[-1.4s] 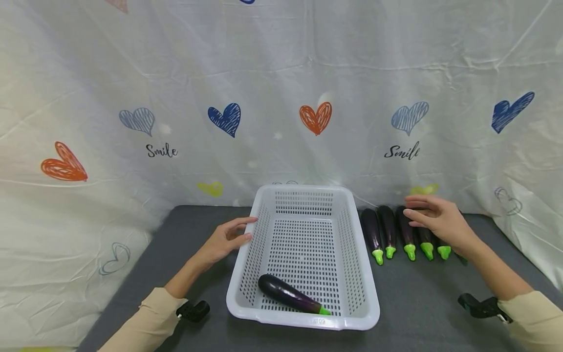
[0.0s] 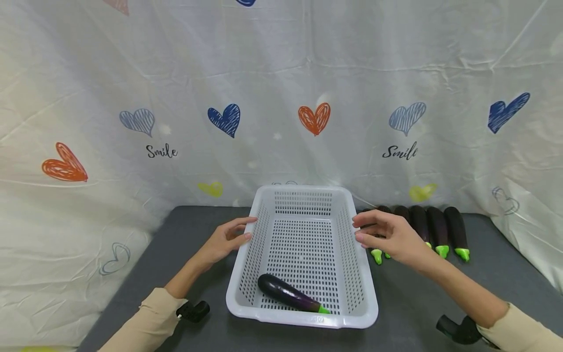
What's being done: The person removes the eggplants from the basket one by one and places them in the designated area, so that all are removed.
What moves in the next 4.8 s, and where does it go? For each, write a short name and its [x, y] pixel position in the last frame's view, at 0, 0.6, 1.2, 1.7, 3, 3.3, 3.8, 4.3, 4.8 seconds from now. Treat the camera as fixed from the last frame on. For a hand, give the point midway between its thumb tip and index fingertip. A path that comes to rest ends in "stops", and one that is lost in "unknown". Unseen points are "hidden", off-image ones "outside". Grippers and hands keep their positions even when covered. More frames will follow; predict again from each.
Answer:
purple eggplant with green stem: [290, 294] [290, 294] [290, 294] [290, 294] [291, 296] [291, 296] [291, 293] [291, 285] [299, 268]
right hand: [356, 231] [331, 245] [309, 259] [296, 266] [277, 282] [275, 289] [276, 287] [278, 276] [291, 258]

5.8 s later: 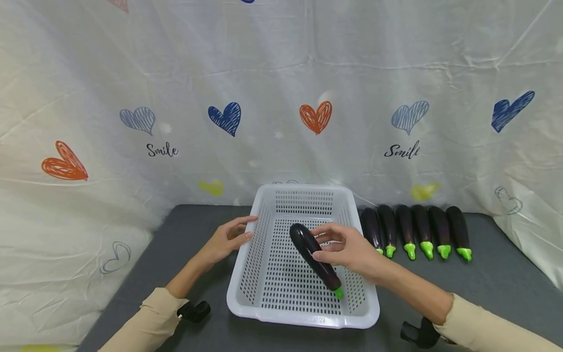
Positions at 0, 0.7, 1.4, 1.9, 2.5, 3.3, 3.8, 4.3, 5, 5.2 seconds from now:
purple eggplant with green stem: [315, 258] [329, 243] [343, 240] [353, 235] [376, 233] [409, 241] [434, 245] [455, 252] [480, 253] [484, 250]
right hand: [311, 246] [325, 228] [340, 217] [354, 210] [379, 206] [411, 215] [435, 219] [455, 225] [478, 226] [484, 224]

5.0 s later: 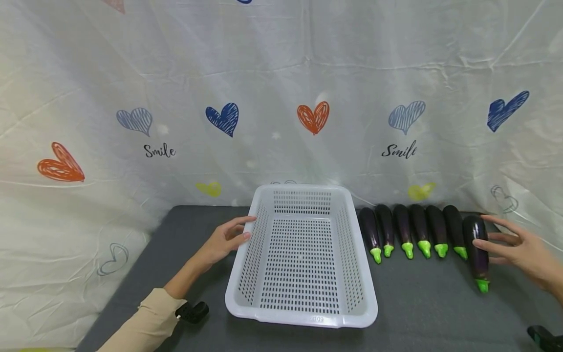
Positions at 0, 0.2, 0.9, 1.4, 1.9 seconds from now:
purple eggplant with green stem: [477, 251] [480, 249] [485, 244] [483, 241] [479, 243]
right hand: [475, 225] [480, 223] [486, 218] [484, 219] [476, 225]

